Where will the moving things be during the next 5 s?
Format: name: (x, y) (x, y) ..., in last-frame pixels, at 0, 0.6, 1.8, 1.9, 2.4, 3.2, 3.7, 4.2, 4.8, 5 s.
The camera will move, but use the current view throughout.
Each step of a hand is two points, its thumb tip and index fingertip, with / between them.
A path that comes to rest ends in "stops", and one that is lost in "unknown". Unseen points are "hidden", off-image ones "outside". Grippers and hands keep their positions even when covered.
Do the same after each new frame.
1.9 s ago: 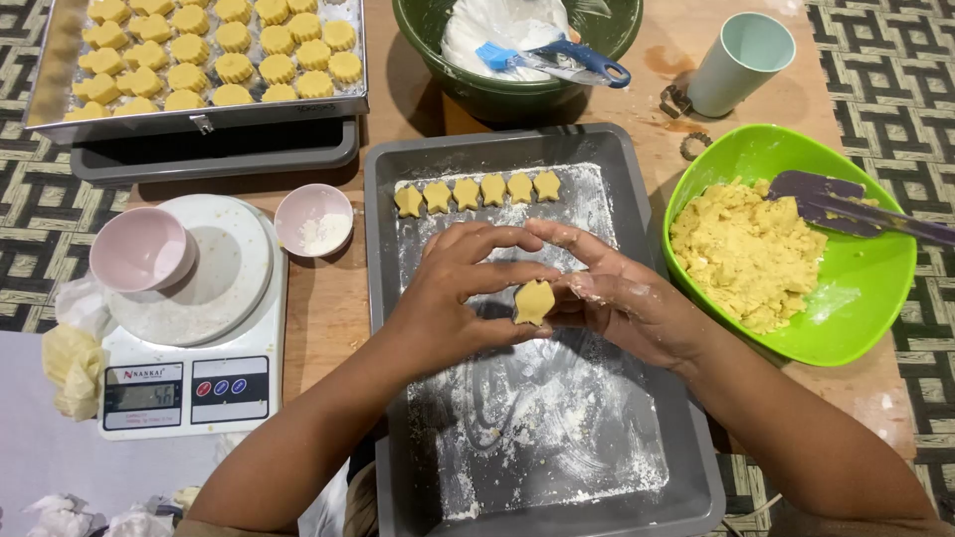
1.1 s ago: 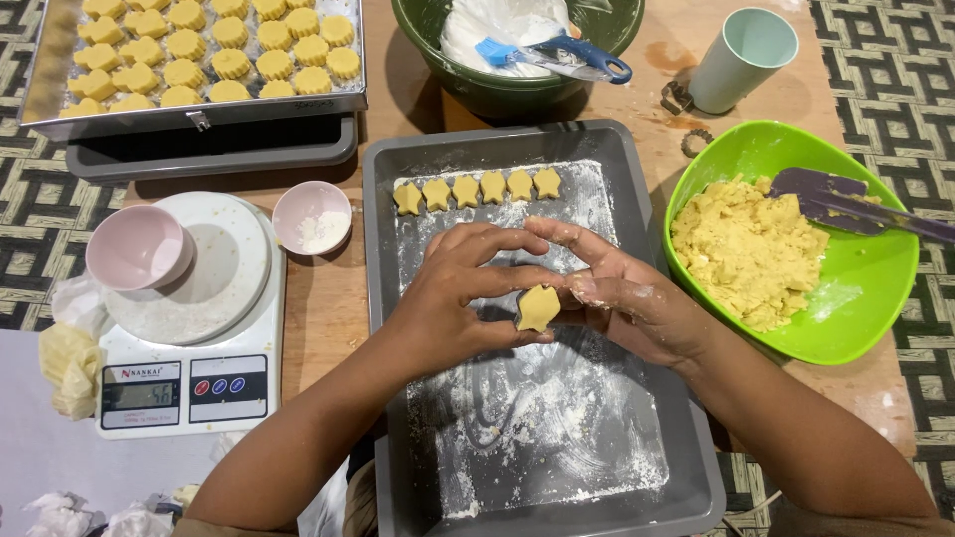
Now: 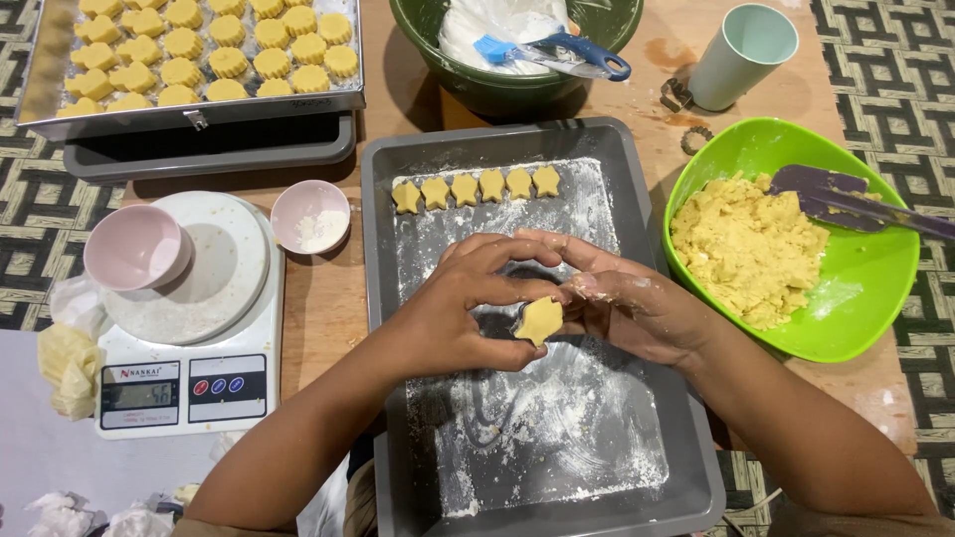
metal cookie cutter: (534, 318) (535, 323) (532, 305) (531, 304) hidden hidden (340, 369) (348, 374) stops
fish-shaped dough cookie: (540, 321) (541, 326) (538, 305) (537, 304) (523, 289) (548, 282) (582, 166) (575, 183) stops
left hand: (542, 356)/(568, 291) (542, 358)/(570, 296) (525, 324)/(555, 272) (520, 322)/(554, 269) (503, 285)/(522, 260) (403, 335)/(390, 272) (378, 373)/(343, 337) (387, 377)/(352, 338) stops
right hand: (587, 273)/(528, 233) (588, 287)/(526, 237) (577, 293)/(535, 223) (570, 300)/(528, 220) (547, 307)/(515, 246) (555, 289)/(538, 265) (577, 182)/(575, 166) (574, 200)/(571, 182) (567, 193)/(562, 173) (569, 186)/(561, 168)

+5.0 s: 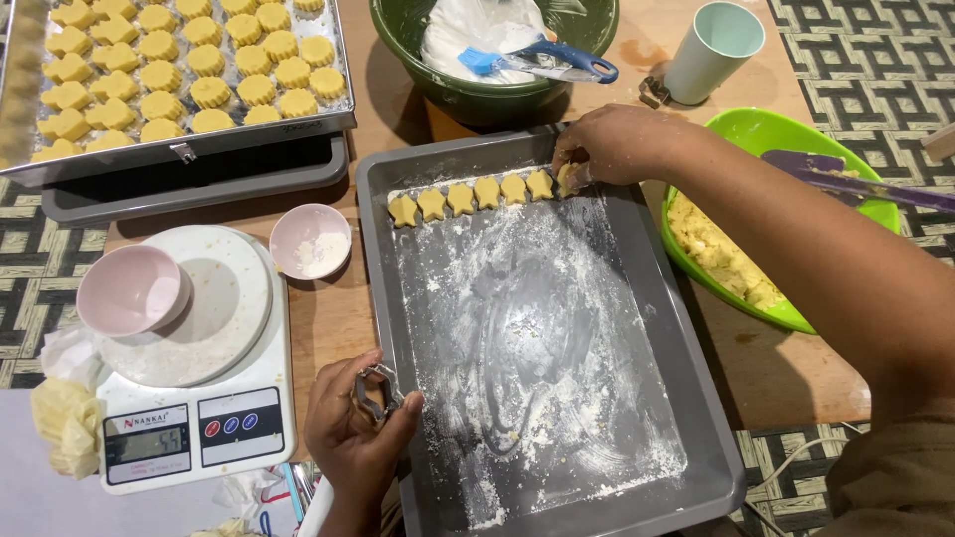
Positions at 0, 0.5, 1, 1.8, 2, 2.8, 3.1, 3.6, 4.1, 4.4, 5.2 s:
metal cookie cutter: (376, 392) (376, 394) (377, 393) (377, 393) (378, 394) (377, 392) (377, 392) (378, 393) (377, 393) (376, 389) (481, 375)
left hand: (419, 392)/(377, 356) (418, 391)/(377, 357) (418, 391)/(377, 357) (419, 392)/(377, 357) (418, 392)/(377, 357) (418, 391)/(377, 357) (417, 392)/(376, 357) (419, 392)/(376, 356) (419, 392)/(376, 356) (419, 389)/(377, 354) (495, 405)/(488, 337)
right hand: (570, 185)/(559, 168) (578, 173)/(558, 160) (577, 206)/(553, 163) (544, 212)/(536, 166) (551, 205)/(545, 167) (513, 214)/(508, 172) (519, 210)/(517, 173) (493, 219)/(485, 164) (501, 211)/(494, 175) (500, 207)/(497, 159) (606, 412)/(593, 377)

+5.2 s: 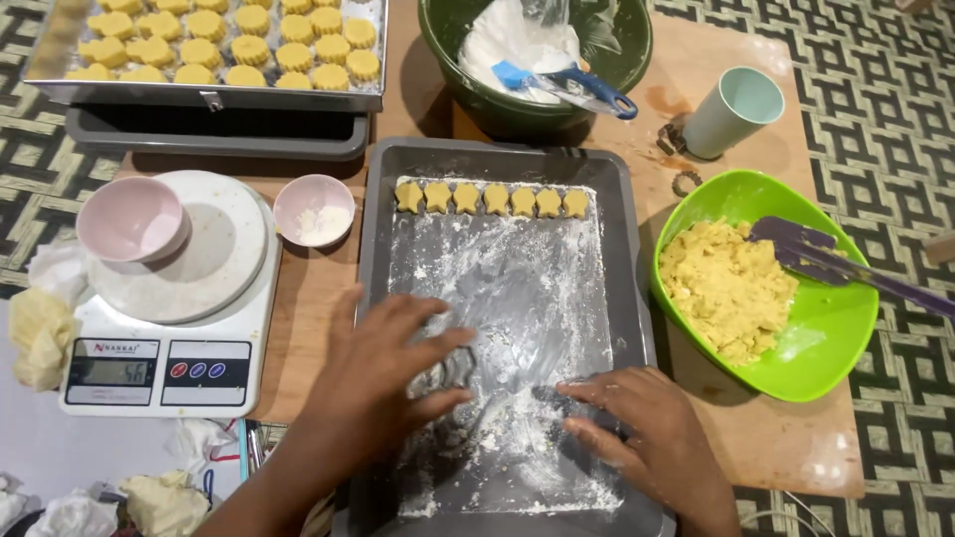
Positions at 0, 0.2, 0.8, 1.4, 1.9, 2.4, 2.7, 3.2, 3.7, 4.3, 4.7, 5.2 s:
metal cookie cutter: (452, 368) (464, 376) (458, 383) (457, 389) (468, 375) (484, 357) (484, 361) (485, 364) (500, 362) stops
left hand: (460, 401)/(467, 333) (471, 405)/(483, 343) (470, 414)/(482, 349) (462, 421)/(473, 359) (472, 388)/(470, 356) (470, 376)/(481, 333) (474, 375)/(477, 342) (474, 374)/(479, 343) (491, 375)/(493, 343) stops
right hand: (566, 428)/(559, 391) (556, 427)/(551, 388) (557, 421)/(548, 384) (560, 416)/(552, 383) (559, 416)/(551, 382) (740, 303)/(733, 269) (707, 320)/(700, 313) (765, 261)/(761, 241) (757, 277)/(749, 251) (704, 300)/(699, 267) (740, 297)/(731, 269) (723, 311)/(716, 294)

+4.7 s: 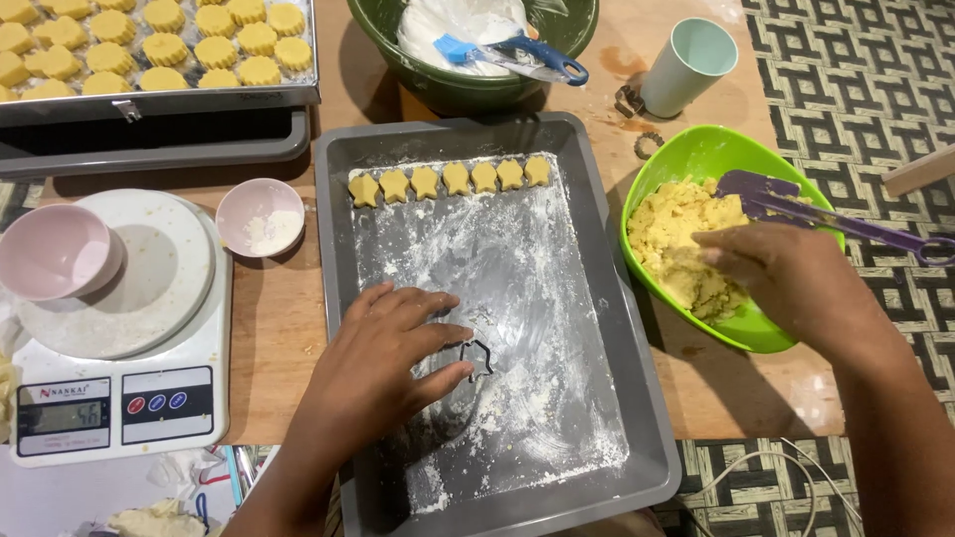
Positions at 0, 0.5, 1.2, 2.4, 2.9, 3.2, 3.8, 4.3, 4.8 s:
small lump of yellow dough: hidden hidden hidden hidden hidden (554, 311) (487, 345) stops
left hand: (467, 372)/(469, 334) (468, 373)/(470, 336) (468, 371)/(468, 335) (469, 372)/(468, 337) (470, 373)/(470, 336) (472, 396)/(461, 330) (462, 384)/(452, 343) (393, 355)/(391, 329) (479, 519)/(462, 369)
right hand: (709, 263)/(698, 234) (694, 277)/(687, 260) (726, 247)/(718, 228) (734, 228)/(725, 203) (712, 245)/(696, 226) (588, 334)/(553, 262) (481, 359)/(482, 344) (505, 356)/(502, 348) (534, 368)/(490, 333)

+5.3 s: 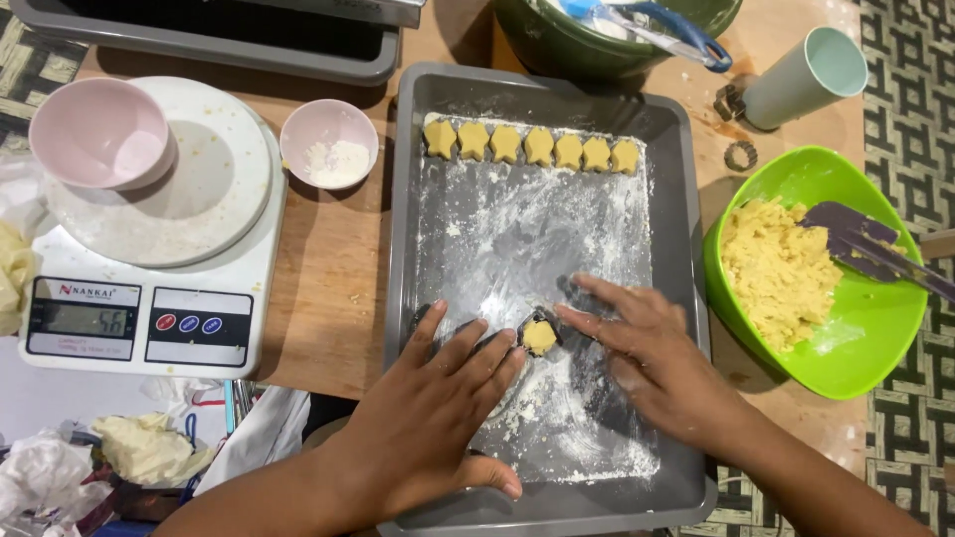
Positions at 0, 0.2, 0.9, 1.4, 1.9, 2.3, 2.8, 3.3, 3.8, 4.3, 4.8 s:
left hand: (522, 495)/(523, 353) (522, 497)/(526, 358) (522, 497)/(524, 362) (516, 431)/(517, 350) (506, 415)/(516, 350) (490, 408)/(506, 353) (513, 443)/(527, 361) stops
right hand: (616, 357)/(558, 311) (603, 373)/(555, 324) (596, 399)/(544, 356) (578, 380)/(539, 374) (549, 370)/(534, 375) (515, 369)/(520, 375) (546, 345)/(546, 328) (596, 378)/(535, 332) (618, 377)/(538, 321) (601, 368)/(540, 330) (601, 370)/(542, 334)

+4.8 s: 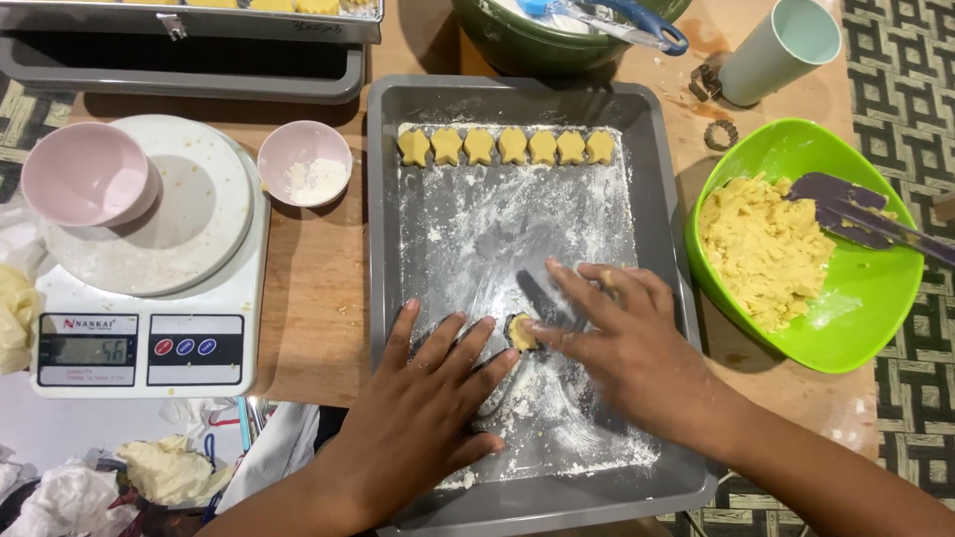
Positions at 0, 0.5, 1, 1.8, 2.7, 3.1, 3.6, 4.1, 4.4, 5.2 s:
left hand: (503, 444)/(512, 357) (500, 443)/(510, 357) (500, 445)/(509, 355) (506, 447)/(502, 346) (504, 448)/(505, 343) (505, 450)/(506, 346) (503, 447)/(504, 339) (504, 447)/(502, 343) (504, 447)/(504, 341) (502, 445)/(519, 358)
right hand: (590, 359)/(525, 328) (588, 348)/(516, 323) (596, 359)/(522, 341) (592, 373)/(518, 347) (597, 370)/(530, 349) (582, 364)/(528, 335) (591, 351)/(514, 335) (593, 350)/(518, 313) (592, 358)/(520, 322) (871, 302)/(858, 261)

